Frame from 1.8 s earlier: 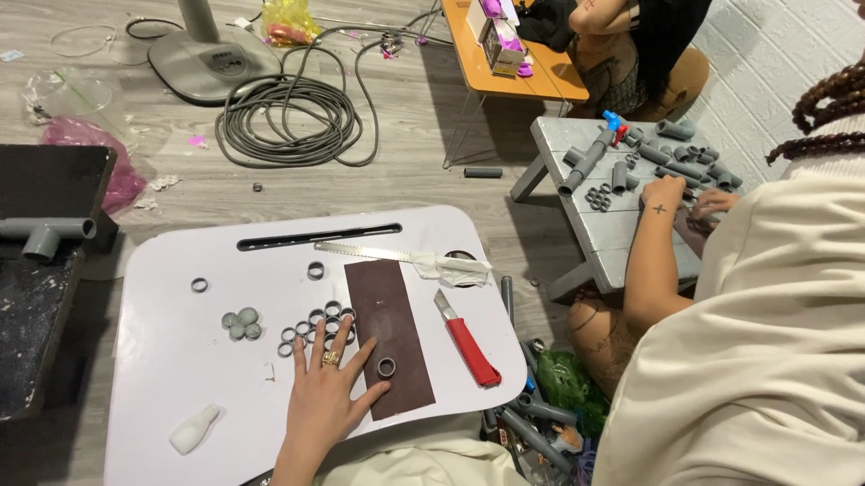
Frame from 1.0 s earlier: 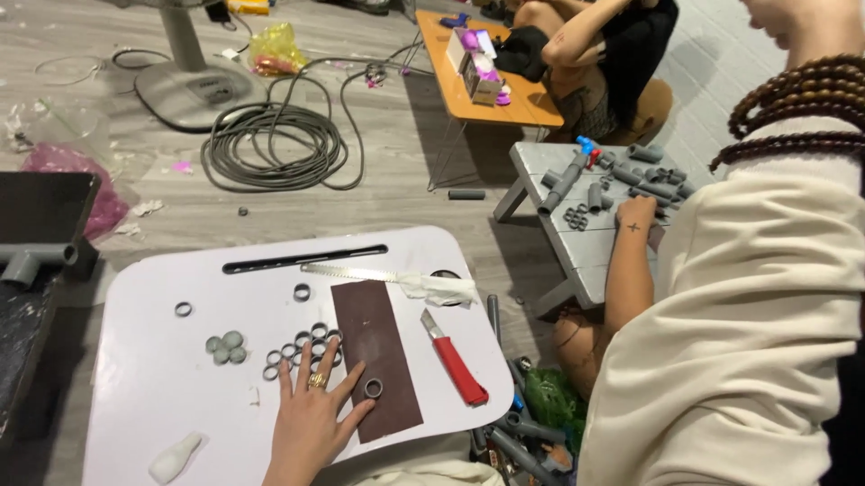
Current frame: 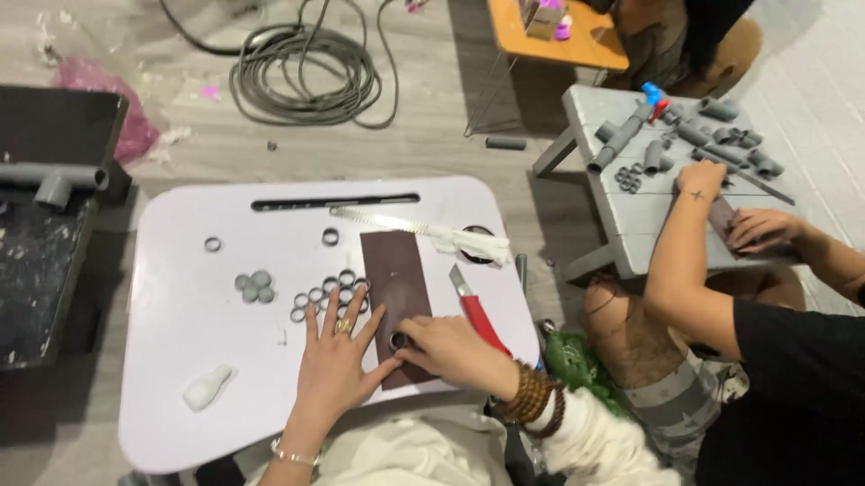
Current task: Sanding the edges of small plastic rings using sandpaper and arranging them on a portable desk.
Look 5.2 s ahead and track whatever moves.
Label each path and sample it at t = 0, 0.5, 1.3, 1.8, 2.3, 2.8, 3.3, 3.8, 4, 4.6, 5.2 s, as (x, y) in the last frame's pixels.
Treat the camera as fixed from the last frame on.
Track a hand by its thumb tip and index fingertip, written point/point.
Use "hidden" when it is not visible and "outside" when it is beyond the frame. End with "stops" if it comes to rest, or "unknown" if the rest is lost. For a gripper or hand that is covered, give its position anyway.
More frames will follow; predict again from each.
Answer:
small gray plastic ring: (400, 342) (399, 333) (397, 310) (393, 325) (397, 345) (406, 346) (412, 324) (405, 316) (403, 350) (406, 317) (403, 356)
left hand: (400, 366)/(380, 314) (402, 363)/(378, 308) (401, 371)/(372, 309) (401, 370)/(370, 309) (399, 371)/(369, 309) (397, 373)/(369, 310) (401, 377)/(372, 313) (403, 378)/(374, 312) (400, 374)/(369, 311) (398, 377)/(369, 313) (403, 385)/(369, 319)
right hand: (404, 357)/(407, 338) (398, 341)/(406, 327) (395, 325)/(405, 312) (394, 339)/(400, 324) (397, 354)/(407, 341) (404, 353)/(412, 340) (406, 342)/(415, 331) (402, 334)/(411, 323) (402, 362)/(415, 349) (404, 335)/(416, 323) (395, 368)/(402, 349)

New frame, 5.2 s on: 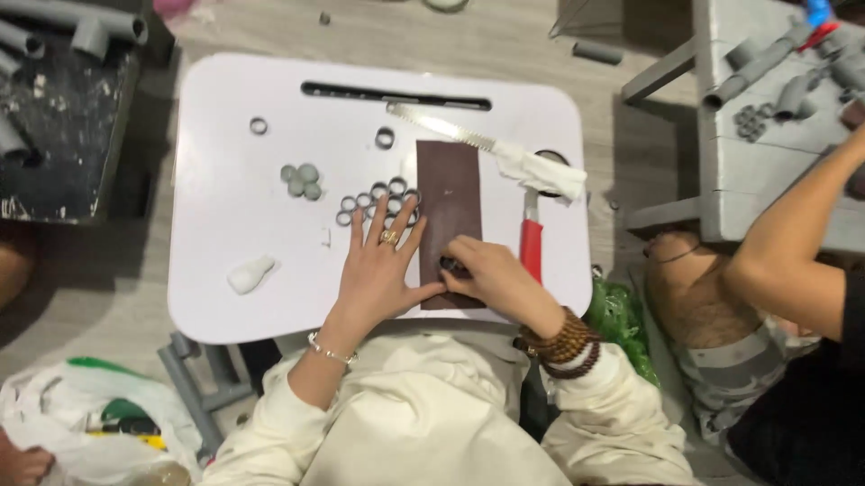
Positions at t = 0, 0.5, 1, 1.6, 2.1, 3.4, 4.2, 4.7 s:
small gray plastic ring: (449, 265) (458, 244) (454, 222) (445, 241) (446, 252) (446, 228) (452, 232) (450, 244)
right hand: (442, 275)/(451, 257) (449, 255)/(460, 240) (451, 238)/(455, 221) (444, 250)/(451, 238) (443, 262)/(453, 248) (446, 242)/(456, 231) (450, 247)/(460, 235) (447, 259)/(457, 246)

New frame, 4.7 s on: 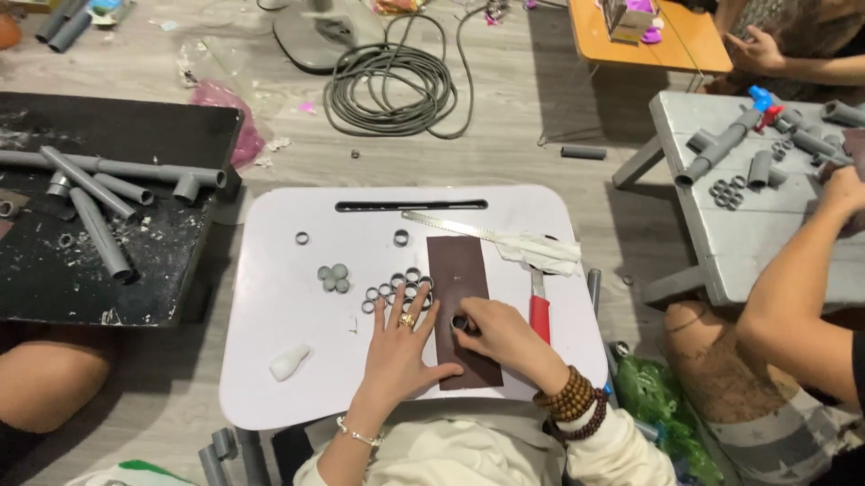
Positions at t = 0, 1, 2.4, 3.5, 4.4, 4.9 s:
small gray plastic ring: (461, 323) (468, 312) (447, 314) (461, 304) (454, 306) (453, 335)
right hand: (460, 336)/(467, 324) (467, 323)/(475, 311) (449, 326)/(447, 311) (460, 318)/(463, 304) (456, 319)/(458, 304) (456, 347)/(461, 328)

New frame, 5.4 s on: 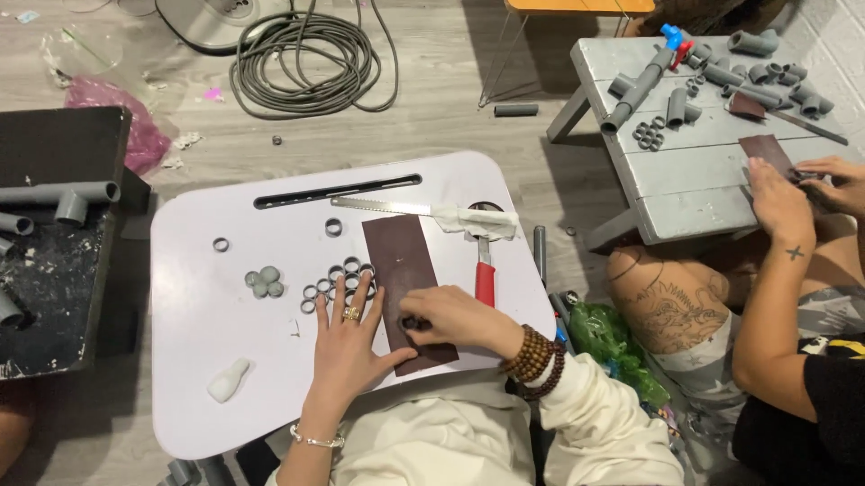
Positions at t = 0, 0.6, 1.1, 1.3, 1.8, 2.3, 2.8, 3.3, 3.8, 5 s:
small gray plastic ring: (409, 323) (406, 288) (398, 300) (421, 327) (416, 310) (414, 294) (406, 289) (399, 310) (410, 333) (410, 332)
right hand: (414, 331)/(416, 316) (408, 301)/(410, 287) (402, 313)/(398, 299) (420, 335)/(415, 319) (415, 323)/(414, 309) (410, 310)/(413, 291) (406, 301)/(408, 289) (408, 323)/(401, 305) (415, 339)/(406, 324) (415, 340)/(410, 324)

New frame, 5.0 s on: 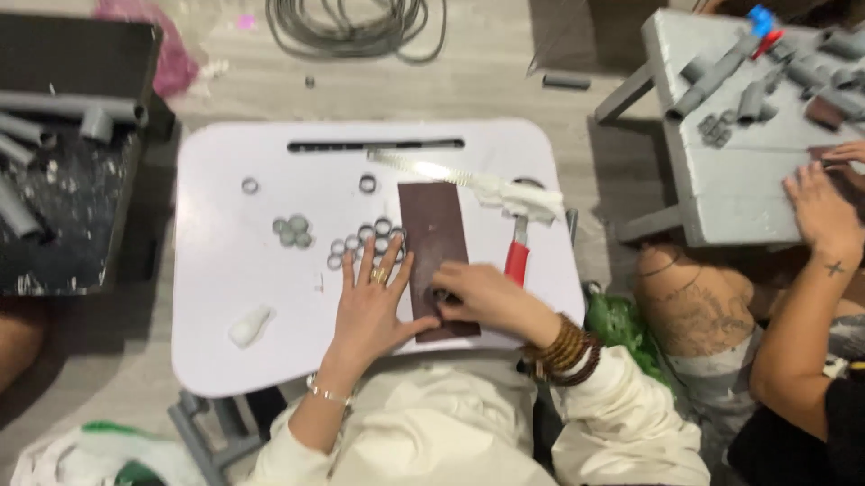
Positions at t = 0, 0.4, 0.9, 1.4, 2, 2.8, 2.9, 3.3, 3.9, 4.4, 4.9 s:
small gray plastic ring: (441, 294) (444, 293) (447, 258) (453, 266) (437, 269) (446, 275) (442, 288) (443, 287) (444, 291) (439, 286) (437, 271)
right hand: (445, 304)/(441, 287) (444, 302)/(445, 288) (446, 274)/(443, 259) (453, 279)/(451, 256) (451, 281)/(434, 259) (445, 285)/(442, 267) (441, 297)/(439, 279) (443, 297)/(440, 278) (444, 298)/(441, 281) (442, 295)/(437, 276) (438, 282)/(433, 259)

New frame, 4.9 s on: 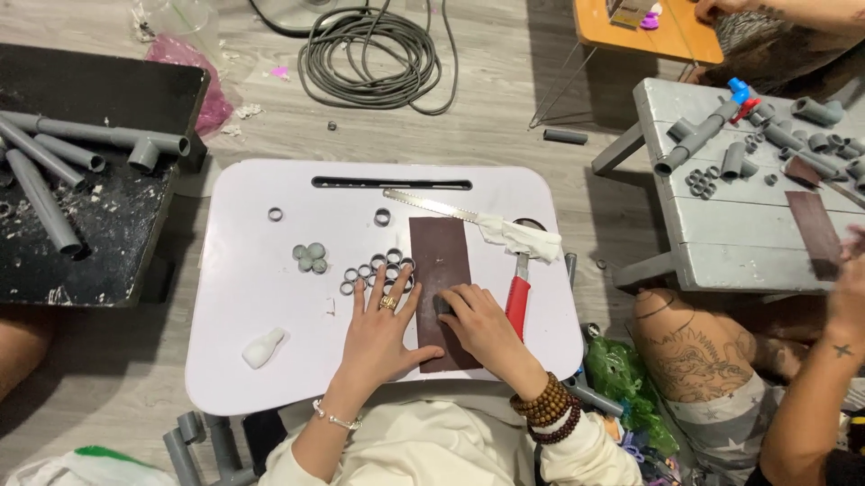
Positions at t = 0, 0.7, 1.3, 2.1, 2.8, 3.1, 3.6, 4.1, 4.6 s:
small gray plastic ring: (442, 305) (440, 307) (442, 317) (440, 304) (443, 327) (442, 303) (441, 308) (499, 210) (545, 132)
right hand: (442, 316)/(438, 293) (442, 317)/(439, 302) (441, 326)/(439, 307) (441, 311)/(439, 293) (440, 332)/(441, 316) (442, 314)/(441, 296) (442, 316)/(441, 298) (528, 156)/(538, 91) (540, 143)/(566, 79)

